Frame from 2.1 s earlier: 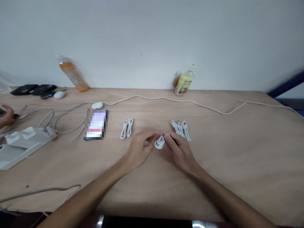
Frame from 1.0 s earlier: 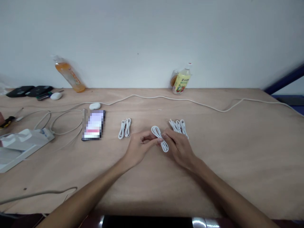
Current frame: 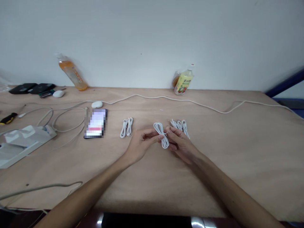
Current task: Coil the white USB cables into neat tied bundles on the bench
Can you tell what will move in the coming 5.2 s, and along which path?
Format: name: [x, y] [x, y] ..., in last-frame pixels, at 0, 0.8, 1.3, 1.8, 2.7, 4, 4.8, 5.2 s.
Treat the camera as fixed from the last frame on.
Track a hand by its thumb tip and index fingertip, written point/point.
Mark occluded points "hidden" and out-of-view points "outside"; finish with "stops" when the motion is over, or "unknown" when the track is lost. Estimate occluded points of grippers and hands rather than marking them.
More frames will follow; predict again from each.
coiled white USB cable: [162, 136] [163, 138] [156, 131] [162, 130] [162, 131] stops
left hand: [166, 135]/[163, 142] [169, 137]/[166, 142] [162, 133]/[155, 128] [163, 133]/[163, 132] [163, 135]/[165, 132] [165, 135]/[167, 135] [167, 136]/[169, 136] [169, 139]/[170, 138]
right hand: [165, 130]/[166, 137] [161, 133]/[168, 137] [163, 128]/[161, 133] [162, 132]/[163, 126] [162, 131]/[164, 129] [162, 131]/[164, 127] [162, 133]/[161, 126] [163, 129]/[167, 130]

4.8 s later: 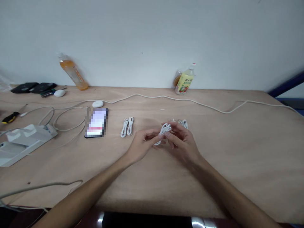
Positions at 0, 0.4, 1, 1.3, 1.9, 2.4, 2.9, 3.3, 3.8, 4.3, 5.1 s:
coiled white USB cable: [163, 133] [165, 132] [163, 132] [163, 133] [160, 131] [162, 135] [163, 136] [161, 135] [161, 137] [162, 143] [161, 141]
left hand: [168, 136]/[170, 137] [170, 139]/[170, 138] [168, 137]/[169, 139] [167, 135]/[167, 137] [163, 131]/[166, 133] [164, 134]/[166, 138] [164, 131]/[168, 140] [167, 135]/[163, 135] [167, 137]/[160, 137] [168, 140]/[165, 127] [167, 137]/[162, 130]
right hand: [163, 133]/[162, 126] [164, 129]/[168, 130] [166, 128]/[162, 124] [165, 129]/[162, 127] [163, 129]/[159, 129] [164, 128]/[159, 129] [164, 129]/[158, 133] [164, 129]/[161, 128] [163, 130]/[164, 130] [162, 133]/[165, 136] [164, 131]/[166, 133]

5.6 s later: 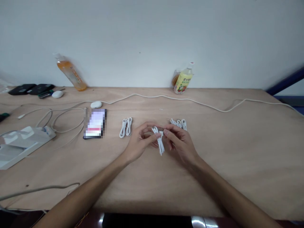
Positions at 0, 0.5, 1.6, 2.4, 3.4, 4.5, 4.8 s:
coiled white USB cable: [159, 140] [159, 140] [157, 139] [157, 139] [155, 134] [156, 138] [157, 139]
left hand: [163, 134]/[161, 128] [164, 135]/[163, 128] [163, 135]/[162, 125] [161, 131]/[165, 125] [158, 128]/[156, 119] [160, 131]/[157, 127] [160, 132]/[158, 127]
right hand: [162, 130]/[160, 132] [161, 130]/[159, 133] [161, 131]/[163, 135] [161, 131]/[164, 136] [160, 129]/[157, 134] [154, 138]/[154, 144] [154, 139]/[154, 144]

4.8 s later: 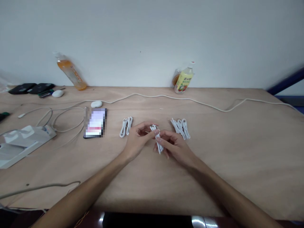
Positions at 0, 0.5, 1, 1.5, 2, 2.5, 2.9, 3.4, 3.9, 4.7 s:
left hand: [161, 131]/[158, 127] [161, 130]/[158, 127] [162, 131]/[159, 128] [162, 131]/[160, 127] [161, 131]/[160, 126] [161, 131]/[160, 127] [161, 131]/[160, 126] [162, 132]/[161, 125] [159, 129]/[159, 123] [160, 130]/[164, 121]
right hand: [155, 138]/[155, 144] [154, 138]/[154, 144] [154, 138]/[155, 144] [154, 137]/[155, 144] [154, 138]/[155, 144] [154, 138]/[154, 144] [154, 138]/[153, 144] [154, 137]/[154, 144] [157, 135]/[155, 142] [160, 132]/[156, 142]

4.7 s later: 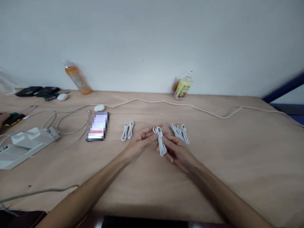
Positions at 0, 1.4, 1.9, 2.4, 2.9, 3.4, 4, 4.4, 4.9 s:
coiled white USB cable: [160, 141] [184, 129] [184, 133] stops
coiled white USB cable: [125, 132] hidden hidden [136, 117] [154, 135] [156, 137] stops
left hand: [161, 135]/[164, 126] [138, 125]/[139, 123] [123, 129]/[124, 127] [135, 123]/[137, 115] [158, 134]/[158, 127] [159, 136]/[159, 130] [157, 134]/[157, 130] stops
right hand: [161, 136]/[156, 146] [182, 127]/[184, 127] [155, 138]/[153, 139] [152, 144]/[148, 143] [157, 137]/[157, 132] [156, 136]/[157, 130] [157, 135]/[156, 130] [157, 136]/[154, 126] [156, 137]/[153, 129]

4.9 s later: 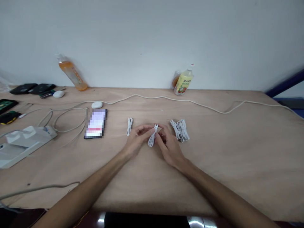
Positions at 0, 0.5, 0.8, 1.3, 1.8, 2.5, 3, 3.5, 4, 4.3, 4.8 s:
coiled white USB cable: [153, 135] [152, 135] [151, 134] [151, 132] [151, 133] [153, 130] [154, 128] [154, 129] [153, 130] [153, 132] [152, 128]
left hand: [156, 130]/[155, 129] [156, 130]/[154, 128] [155, 129]/[150, 128] [155, 128]/[152, 124] [156, 130]/[151, 126] [156, 131]/[154, 123] [156, 131]/[155, 123] [155, 131]/[155, 126] [157, 132]/[154, 123] [156, 132]/[152, 125] [156, 130]/[150, 122]
right hand: [155, 134]/[152, 126] [156, 133]/[154, 126] [153, 136]/[153, 133] [153, 135]/[153, 135] [154, 135]/[154, 137] [156, 134]/[156, 137] [154, 130]/[155, 135] [153, 132]/[155, 135] [157, 132]/[155, 137] [157, 135]/[153, 138] [156, 131]/[156, 133]

